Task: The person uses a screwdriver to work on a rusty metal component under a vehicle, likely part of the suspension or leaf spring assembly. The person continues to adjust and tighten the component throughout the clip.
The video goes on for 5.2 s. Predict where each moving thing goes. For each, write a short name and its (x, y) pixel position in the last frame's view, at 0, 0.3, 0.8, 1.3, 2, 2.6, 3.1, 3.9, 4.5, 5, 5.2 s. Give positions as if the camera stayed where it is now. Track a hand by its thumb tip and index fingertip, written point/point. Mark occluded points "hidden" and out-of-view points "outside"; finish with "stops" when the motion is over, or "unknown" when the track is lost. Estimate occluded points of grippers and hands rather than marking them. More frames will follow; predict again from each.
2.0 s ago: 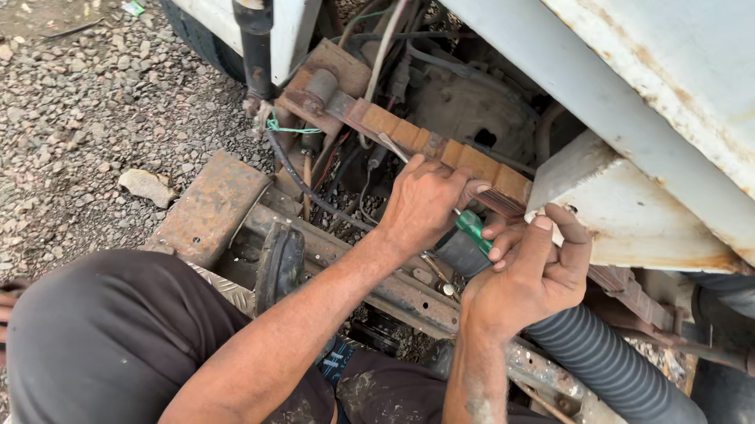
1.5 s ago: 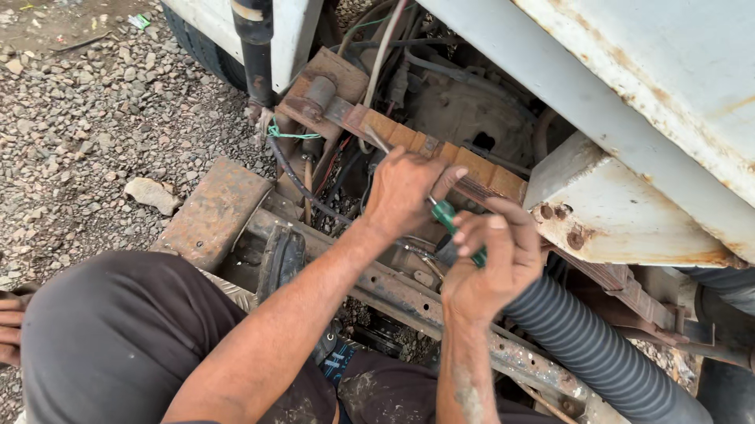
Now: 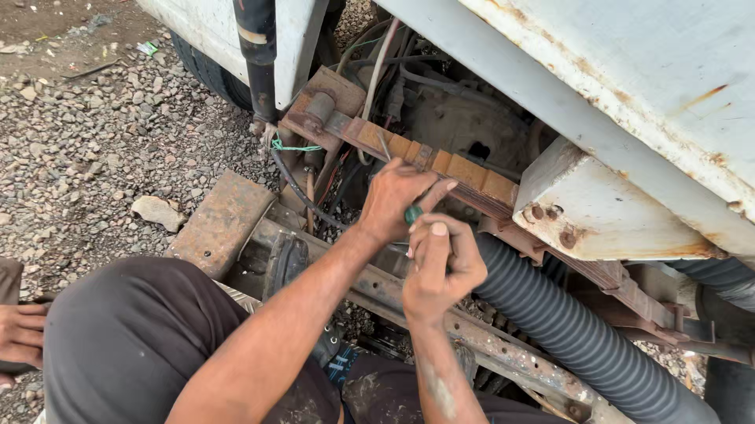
green-handled flathead screwdriver: (408, 203) (408, 207) (408, 202) (408, 213) (410, 223) (410, 225) (395, 230) (323, 217) (353, 204) (361, 205) (363, 214)
left hand: (457, 194)/(433, 202) (452, 188)/(439, 194) (450, 188)/(428, 198) (441, 181)/(423, 194) (444, 189)/(428, 200) (437, 201)/(426, 197) (424, 211)/(415, 199) (322, 245)/(344, 215) (359, 224)/(370, 200) (391, 196)/(374, 216) (387, 195)/(376, 216)
right hand: (446, 231)/(431, 223) (446, 225)/(430, 218) (444, 222)/(433, 212) (444, 227)/(429, 215) (433, 240)/(420, 230) (401, 248)/(393, 235) (389, 256)/(378, 248) (268, 253)/(264, 242) (306, 235)/(302, 228) (329, 241)/(322, 232) (337, 251)/(331, 242)

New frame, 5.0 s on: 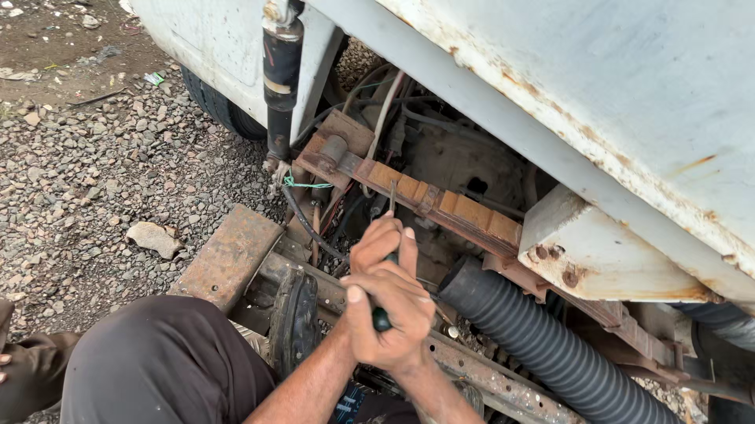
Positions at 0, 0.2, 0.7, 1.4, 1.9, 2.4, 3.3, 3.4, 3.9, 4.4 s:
green-handled flathead screwdriver: (387, 253) (389, 262) (393, 261) (456, 246) (452, 245) (450, 244) (440, 248) (439, 248) (437, 252) (426, 250)
left hand: (410, 240)/(394, 260) (407, 240)/(397, 260) (413, 237)/(403, 257) (434, 244)/(451, 225) (422, 231)/(433, 215) (423, 232)/(432, 217) (413, 231)/(420, 219) stops
right hand: (356, 289)/(350, 280) (364, 298)/(357, 290) (372, 297)/(365, 289) (549, 266)/(510, 261) (533, 261)/(499, 255) (527, 257)/(497, 259) (494, 268)/(470, 265) (490, 268)/(467, 266) (491, 272)/(467, 270) (466, 270)/(442, 265)

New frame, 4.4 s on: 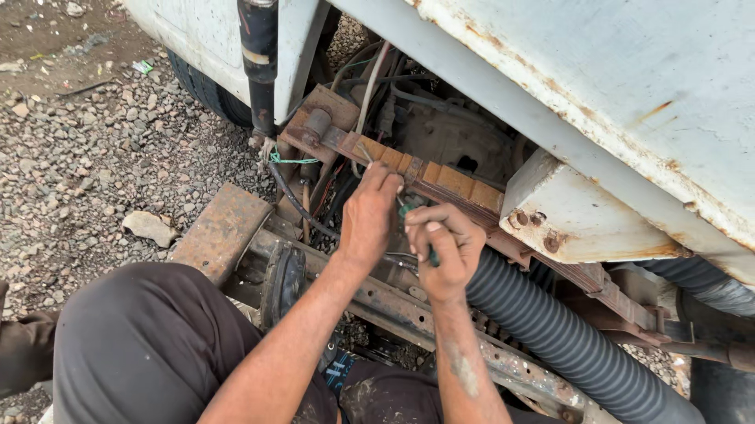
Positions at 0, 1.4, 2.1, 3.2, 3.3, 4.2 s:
green-handled flathead screwdriver: (400, 205) (388, 206) (386, 209) (387, 225) (384, 221) hidden
left hand: (393, 198)/(397, 182) (411, 190)/(397, 197) (406, 199)/(390, 203) (406, 210)/(386, 219) (406, 216)/(388, 219) (410, 232)/(414, 208)
right hand: (437, 223)/(415, 219) (405, 230)/(384, 231) (399, 234)/(382, 233) (392, 238)/(373, 239) (388, 238)/(371, 236) (406, 229)/(393, 231)

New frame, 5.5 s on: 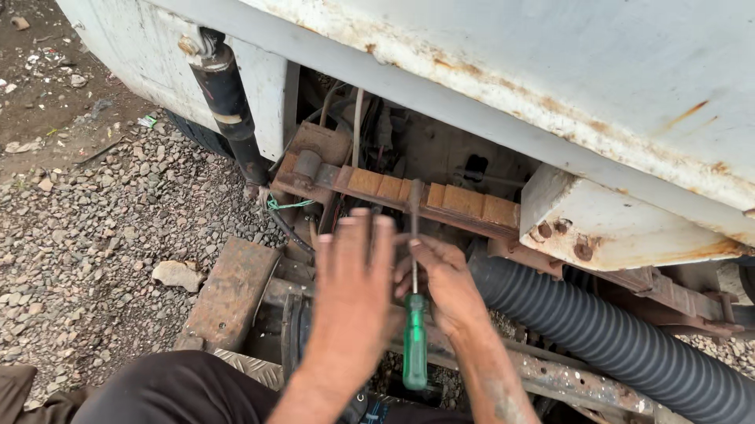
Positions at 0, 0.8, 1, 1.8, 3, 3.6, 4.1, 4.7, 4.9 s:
green-handled flathead screwdriver: (415, 286) (378, 262) (381, 275) (379, 295) (373, 294) stops
left hand: (376, 300)/(378, 223) (365, 271)/(336, 234) (372, 275)/(345, 239) (371, 238)/(378, 246) (367, 227)/(381, 236) (369, 228)/(384, 236) (369, 228)/(384, 234) (364, 230)/(380, 238) (364, 228)/(380, 238)
right hand: (411, 242)/(391, 243) (379, 245)/(366, 260) (379, 246)/(363, 265) (380, 257)/(367, 280) (378, 264)/(363, 278) (375, 268)/(365, 283) (375, 268)/(367, 283) stops

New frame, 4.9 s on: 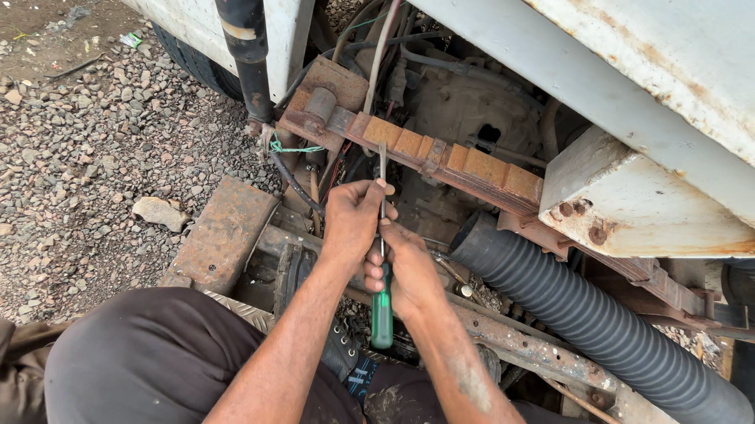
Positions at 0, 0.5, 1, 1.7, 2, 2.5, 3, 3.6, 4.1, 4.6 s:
green-handled flathead screwdriver: (382, 246) (384, 253) (382, 250) (375, 248) (369, 251) (368, 243) (357, 220) (358, 217) (351, 224) (376, 237)
left hand: (377, 181)/(392, 194) (382, 179)/(396, 192) (381, 188)/(395, 196) (382, 192)/(392, 197) (381, 190)/(388, 206) (380, 197)/(382, 195) (365, 193)/(368, 187) (366, 205)/(372, 167) (357, 199)/(357, 164) (383, 210)/(381, 173)
right hand: (385, 220)/(378, 237) (385, 222)/(381, 230) (387, 223)/(381, 232) (383, 226)/(370, 230) (377, 239)/(359, 258) (371, 239)/(354, 257) (353, 247)/(324, 248) (349, 255)/(331, 254) (351, 260)/(335, 261) (386, 237)/(356, 258)

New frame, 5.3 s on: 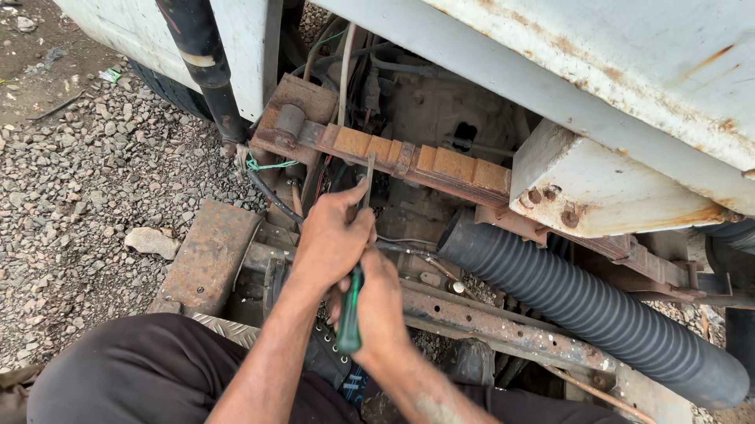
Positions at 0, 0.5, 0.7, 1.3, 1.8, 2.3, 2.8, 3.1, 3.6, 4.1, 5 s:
green-handled flathead screwdriver: (360, 251) (370, 230) (371, 244) (374, 240) (375, 231) (364, 250) (361, 251) (364, 251) (361, 259) (359, 253) (369, 252)
left hand: (368, 210)/(366, 174) (373, 199)/(366, 169) (376, 202)/(368, 171) (380, 197)/(375, 167) (381, 203)/(379, 173) (374, 218)/(374, 188) (373, 214)/(373, 186) (371, 214)/(370, 186) (371, 213)/(370, 187) (371, 209)/(370, 188) (374, 202)/(369, 182)
right hand: (370, 243)/(351, 263) (378, 231)/(360, 254) (384, 234)/(365, 256) (387, 231)/(366, 247) (386, 232)/(368, 254) (369, 249)/(348, 274) (371, 248)/(345, 258) (372, 245)/(349, 269) (373, 252)/(353, 278) (371, 252)/(348, 274) (375, 240)/(352, 261)

